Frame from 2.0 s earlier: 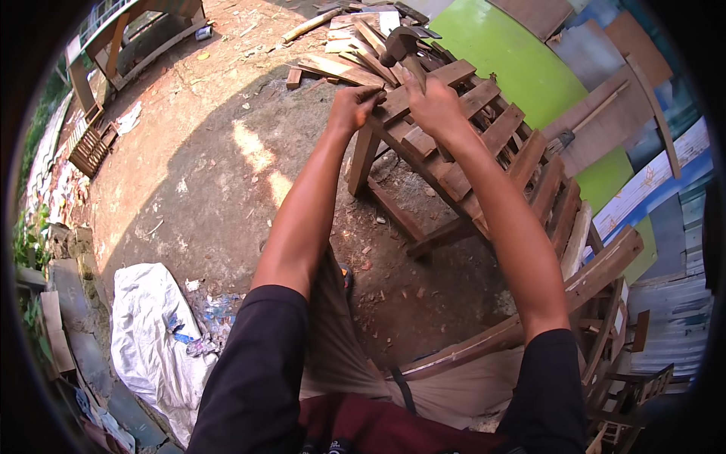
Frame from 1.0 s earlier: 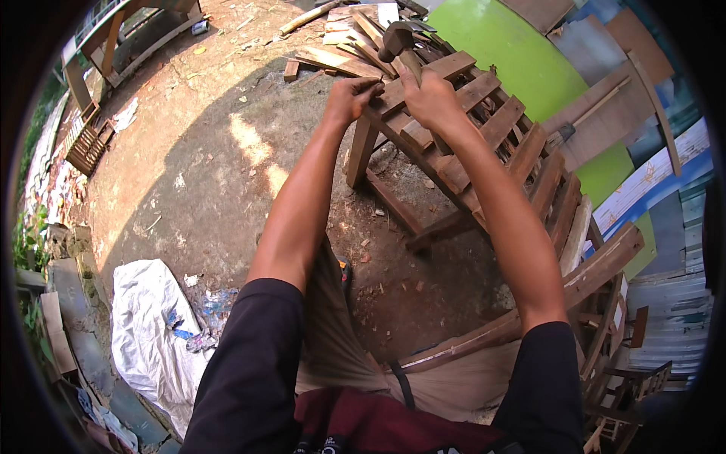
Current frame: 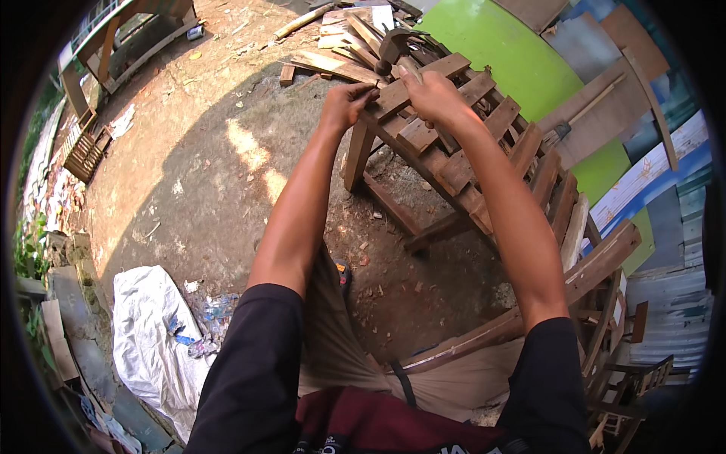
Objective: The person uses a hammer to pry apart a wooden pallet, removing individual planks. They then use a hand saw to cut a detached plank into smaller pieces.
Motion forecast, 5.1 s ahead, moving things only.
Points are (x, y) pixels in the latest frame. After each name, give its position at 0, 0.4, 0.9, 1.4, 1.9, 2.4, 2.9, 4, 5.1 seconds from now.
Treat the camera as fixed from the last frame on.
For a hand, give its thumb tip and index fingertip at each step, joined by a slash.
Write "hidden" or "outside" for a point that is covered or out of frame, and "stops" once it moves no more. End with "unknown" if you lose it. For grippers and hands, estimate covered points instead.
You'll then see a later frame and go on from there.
claw hammer with wooden handle: (405, 65) (400, 66) (405, 70) (402, 65) (413, 60) (422, 54) (428, 57) (414, 68) (409, 72)

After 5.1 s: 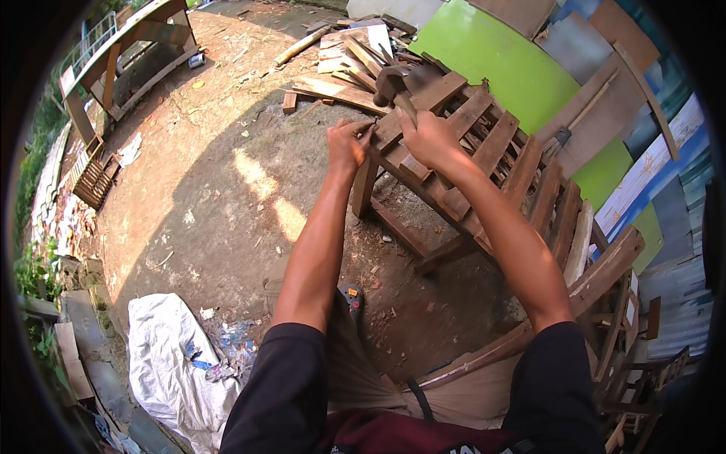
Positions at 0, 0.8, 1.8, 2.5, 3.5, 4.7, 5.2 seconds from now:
claw hammer with wooden handle: (403, 102) (398, 101) (402, 96) (398, 103) (408, 198) (408, 184) (410, 137)
left hand: (373, 131)/(371, 124) (354, 129)/(355, 144) (339, 113)/(352, 137) (333, 111)/(354, 135) (349, 146)/(369, 157) (324, 155)/(346, 190) (327, 152)/(359, 176)
right hand: (398, 108)/(416, 131) (395, 108)/(413, 135) (399, 99)/(417, 124) (397, 107)/(417, 136) (398, 210)/(402, 239) (391, 203)/(396, 225) (392, 163)/(407, 177)

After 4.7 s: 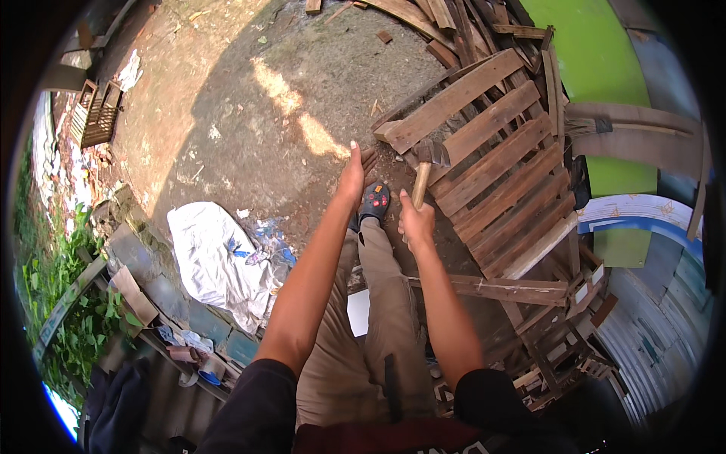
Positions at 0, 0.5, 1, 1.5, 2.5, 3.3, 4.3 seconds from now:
claw hammer with wooden handle: (422, 177) (434, 156) (447, 141) (442, 131) (456, 155) (446, 180) (460, 181)
left hand: (355, 143)/(372, 155) (359, 134)/(386, 139) (363, 134)/(390, 141) stops
right hand: (404, 192)/(403, 211) (409, 181)/(416, 200) (425, 169)/(439, 187) (429, 162)/(443, 172) (430, 180)/(433, 196) (417, 188)/(419, 199) (428, 195)/(431, 211)

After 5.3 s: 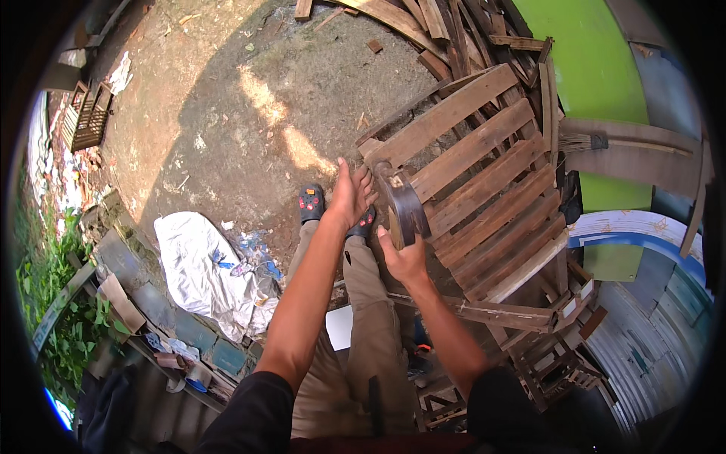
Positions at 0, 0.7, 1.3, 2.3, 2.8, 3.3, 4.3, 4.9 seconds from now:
claw hammer with wooden handle: (399, 218) (415, 219) (400, 187) (398, 186) (430, 212) (400, 193) (408, 206) (399, 206)
left hand: (340, 158)/(369, 166) (336, 161)/(372, 169) (336, 156)/(372, 166) (339, 163)/(374, 168) (338, 157)/(373, 169) (336, 158)/(368, 164) (337, 157)/(375, 168) (327, 152)/(352, 165)
right hand: (383, 224)/(387, 229) (388, 225)/(391, 233) (387, 210)/(392, 223) (391, 213)/(394, 224) (395, 222)/(402, 215) (394, 217)/(396, 225) (392, 231)/(396, 241) (381, 222)/(383, 233)

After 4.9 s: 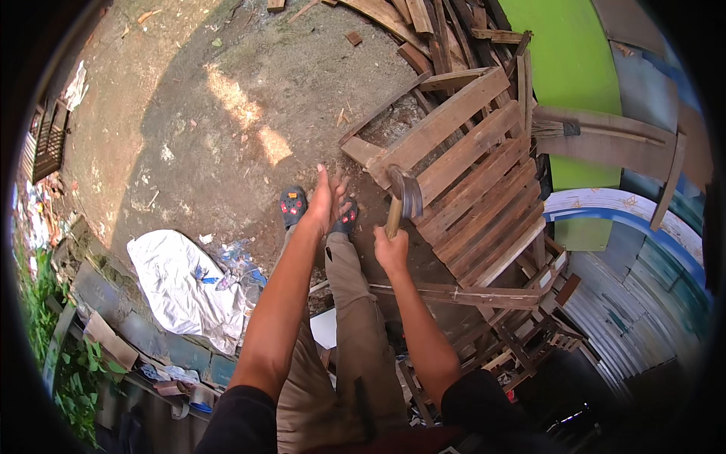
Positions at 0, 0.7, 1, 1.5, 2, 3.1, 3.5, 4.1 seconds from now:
claw hammer with wooden handle: (396, 209) (389, 200) (384, 205) (381, 196) (414, 231) (414, 320) (392, 328) (388, 318)
left hand: (320, 161)/(340, 170) (335, 146)/(355, 158) (335, 147)/(352, 157) (322, 166)/(337, 170) (355, 175)/(366, 184) (401, 263)/(393, 264) (473, 270)/(456, 244) (497, 287)/(505, 263)
right hand: (380, 226)/(383, 237) (380, 217)/(379, 225) (371, 227)/(369, 237) (369, 216)/(368, 227) (402, 247)/(401, 257) (403, 327)/(391, 335) (382, 324)/(378, 333) (382, 315)/(377, 322)

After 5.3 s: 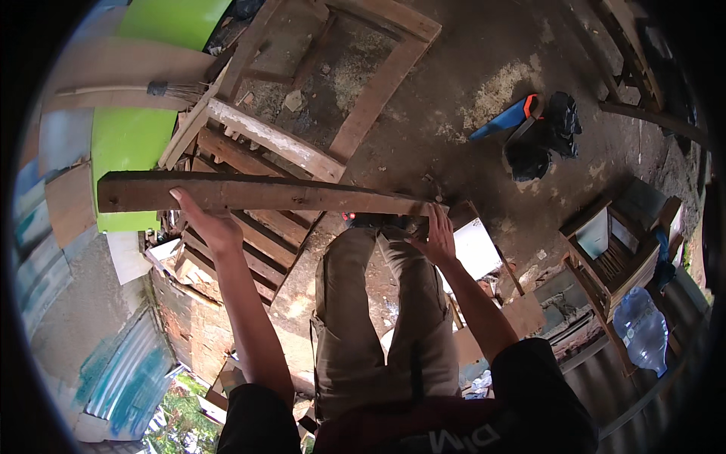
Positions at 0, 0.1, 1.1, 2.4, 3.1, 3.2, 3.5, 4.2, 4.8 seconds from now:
long wooden beam with paint streaks: (289, 194) (280, 192) (331, 122) (333, 129) (342, 127) (339, 126) (336, 126) (331, 131) (330, 130)
left hand: (177, 200)/(186, 184) (162, 186)/(176, 173) (287, 88)/(253, 103) (340, 117)/(289, 119) (348, 124)/(295, 125) (347, 123)/(295, 125) (344, 128)/(290, 134) (312, 140)/(292, 142) (282, 143)/(275, 139)
right hand: (412, 239)/(433, 203) (408, 233)/(429, 197) (428, 197)/(440, 191) (401, 202)/(405, 159) (414, 202)/(413, 159) (415, 202)/(413, 159) (420, 208)/(416, 163) (417, 211)/(414, 165) (359, 187)/(374, 142)

